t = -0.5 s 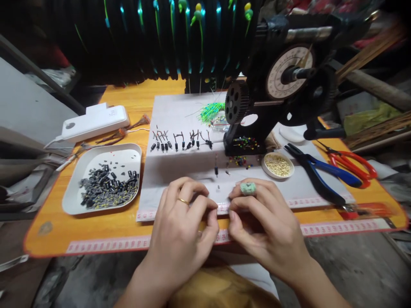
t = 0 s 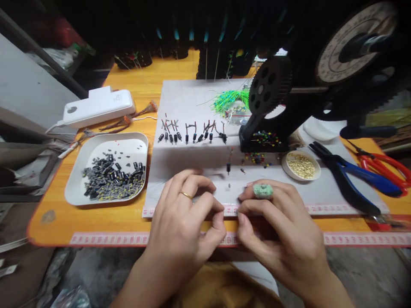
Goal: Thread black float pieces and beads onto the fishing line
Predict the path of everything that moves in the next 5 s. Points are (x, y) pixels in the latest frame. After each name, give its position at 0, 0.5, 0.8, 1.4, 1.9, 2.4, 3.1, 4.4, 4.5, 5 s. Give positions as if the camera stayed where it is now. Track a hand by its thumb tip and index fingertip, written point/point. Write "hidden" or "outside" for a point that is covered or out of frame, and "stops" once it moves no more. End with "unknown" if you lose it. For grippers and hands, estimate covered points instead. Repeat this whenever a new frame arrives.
thin clear fishing line: (231, 213) (230, 213) (232, 214) (235, 213) (237, 212) (238, 212) (236, 212) (279, 237) (282, 243) (284, 256)
black cylindrical float piece: (229, 168) (229, 169) (221, 172) (225, 172) (229, 171) (232, 171) (239, 169) (243, 178) (255, 180) (260, 190)
left hand: (214, 208)/(216, 213) (211, 206)/(215, 215) (210, 203)/(216, 216) (209, 207)/(217, 214) (208, 205)/(216, 215) (210, 203)/(216, 214) (209, 204)/(216, 213) (269, 248)/(302, 239) (262, 244)/(297, 242) (265, 254)/(286, 272)
right hand: (246, 210)/(242, 216) (247, 210)/(243, 213) (252, 211)/(247, 215) (258, 211)/(254, 216) (261, 212)/(257, 217) (260, 213)/(257, 217) (259, 214)/(258, 217) (282, 239)/(285, 250) (285, 244)/(288, 256) (290, 257)/(293, 270)

